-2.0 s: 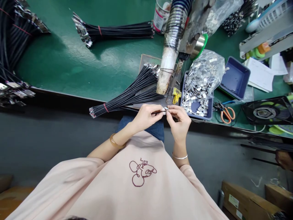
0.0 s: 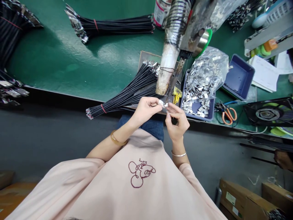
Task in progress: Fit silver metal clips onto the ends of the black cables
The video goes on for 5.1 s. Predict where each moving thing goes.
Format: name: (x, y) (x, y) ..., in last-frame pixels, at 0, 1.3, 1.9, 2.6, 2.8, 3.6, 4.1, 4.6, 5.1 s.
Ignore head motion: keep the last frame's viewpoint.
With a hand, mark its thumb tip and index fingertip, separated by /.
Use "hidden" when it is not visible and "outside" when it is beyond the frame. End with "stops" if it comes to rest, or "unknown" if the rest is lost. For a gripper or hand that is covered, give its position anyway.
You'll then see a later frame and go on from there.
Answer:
silver metal clip: (166, 106) (166, 104) (167, 105) (167, 112) (166, 112) (166, 106) (167, 103) (166, 106) (165, 121)
left hand: (164, 107)/(162, 110) (163, 106)/(162, 108) (163, 107)/(163, 109) (161, 116)/(163, 117) (163, 114)/(162, 118) (164, 108)/(160, 111) (168, 104)/(161, 109) (165, 107)/(161, 111) (162, 121)/(161, 123)
right hand: (168, 115)/(168, 116) (167, 110)/(167, 110) (167, 109)/(166, 109) (170, 109)/(172, 111) (169, 113)/(168, 113) (168, 111)/(167, 111) (168, 108)/(166, 110) (168, 113)/(167, 115) (210, 109)/(213, 107)

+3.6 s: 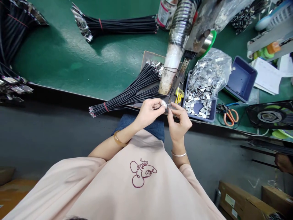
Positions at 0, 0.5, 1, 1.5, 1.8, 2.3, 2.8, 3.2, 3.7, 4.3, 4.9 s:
silver metal clip: (168, 106) (170, 103) (169, 106) (167, 121) hidden hidden hidden hidden hidden hidden hidden
silver metal clip: hidden hidden hidden hidden hidden hidden (168, 110) (168, 111) (172, 108) (167, 107) (170, 103)
left hand: (166, 108)/(163, 111) (170, 104)/(163, 108) (168, 107)/(163, 111) (164, 121)/(163, 122) (159, 101)/(159, 101) (159, 110)/(159, 113) (165, 114)/(165, 114) (167, 114)/(166, 117) (168, 112)/(165, 113) (167, 108)/(164, 112) (166, 105)/(165, 108)
right hand: (170, 111)/(169, 111) (170, 108)/(169, 110) (170, 113)/(169, 115) (212, 110)/(216, 108) (194, 103)/(195, 106) (198, 105)/(199, 108) (170, 112)/(169, 112) (169, 113)/(168, 113) (175, 114)/(172, 113) (169, 116)/(169, 117) (170, 111)/(169, 111)

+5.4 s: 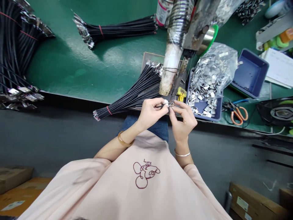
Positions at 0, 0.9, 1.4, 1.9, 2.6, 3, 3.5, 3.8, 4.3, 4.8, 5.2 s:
silver metal clip: (171, 105) (170, 113) (168, 110) (169, 108) (170, 107) (170, 108) (169, 105) (170, 108) (173, 118) hidden hidden
left hand: (167, 107)/(167, 109) (165, 117)/(166, 119) (169, 112)/(165, 117) (171, 111)/(167, 113) (171, 111)/(167, 115) (170, 111)/(167, 115) (170, 107)/(167, 111) (168, 109)/(166, 113) (169, 121)/(168, 124) (161, 104)/(162, 106) (165, 118)/(166, 120)
right hand: (172, 110)/(170, 110) (174, 111)/(175, 112) (187, 114)/(188, 112) (172, 113)/(172, 114) (172, 112)/(173, 113) (173, 113)/(173, 114) (172, 110)/(171, 111) (172, 112)/(171, 113) (205, 119)/(204, 118) (198, 104)/(198, 106) (200, 102)/(198, 103)

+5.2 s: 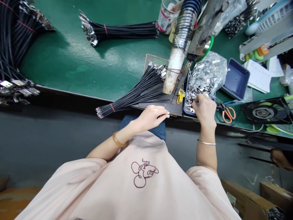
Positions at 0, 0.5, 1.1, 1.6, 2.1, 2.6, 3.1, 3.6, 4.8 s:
silver metal clip: hidden (180, 109) (172, 108) (175, 108) (171, 105) (173, 102) (173, 103) (173, 103) (172, 110)
left hand: (168, 115)/(168, 118) (170, 109)/(168, 109) (170, 112)/(169, 114) (172, 110)/(169, 112) (170, 107)/(169, 109) (170, 105)/(168, 107) (169, 106)/(167, 110) (169, 105)/(168, 108) (169, 113)/(168, 117)
right hand: (196, 102)/(195, 103) (183, 110)/(183, 113) (172, 111)/(171, 111) (179, 113)/(176, 112) (172, 114)/(171, 114) (174, 109)/(173, 110) (175, 108)/(174, 110) (174, 107)/(173, 108) (176, 109)/(176, 111)

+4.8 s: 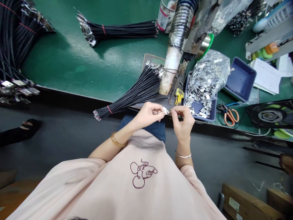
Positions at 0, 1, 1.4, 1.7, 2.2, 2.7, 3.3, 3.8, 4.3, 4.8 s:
silver metal clip: (168, 111) (169, 104) (169, 104) (169, 106) (167, 122) hidden hidden hidden hidden hidden
left hand: (166, 114)/(164, 119) (168, 106)/(166, 108) (168, 105)/(166, 106) (168, 108)/(166, 109) (163, 124)/(160, 128) (158, 104)/(161, 102) (166, 121)/(168, 122) (165, 114)/(164, 115) (168, 113)/(166, 115) (168, 112)/(163, 117)
right hand: (173, 110)/(173, 112) (171, 108)/(170, 110) (171, 111)/(171, 113) (171, 112)/(171, 114) (217, 126)/(222, 125) (203, 118)/(206, 121) (193, 101)/(194, 102) (201, 105)/(203, 109) (169, 112)/(168, 112) (169, 113)/(167, 114)

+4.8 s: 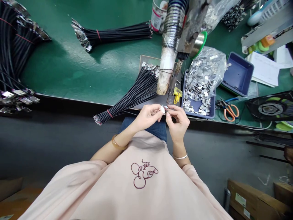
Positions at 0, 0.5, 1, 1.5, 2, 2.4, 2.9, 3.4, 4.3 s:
silver metal clip: (166, 109) (168, 109) (166, 106) (168, 102) (168, 104) (167, 106) (167, 106) (170, 113) (167, 106)
left hand: (167, 112)/(162, 117) (166, 110)/(165, 111) (166, 108)/(165, 110) (165, 105)/(165, 106) (164, 106)/(164, 108) (164, 107)/(162, 110) (164, 107)/(163, 110) (167, 115)/(165, 116) (164, 106)/(161, 110)
right hand: (167, 113)/(166, 114) (171, 114)/(170, 114) (168, 115)/(167, 115) (169, 110)/(168, 110) (169, 109)/(168, 108) (169, 111)/(168, 112) (168, 110)/(167, 111) (172, 112)/(173, 112) (169, 111)/(169, 112)

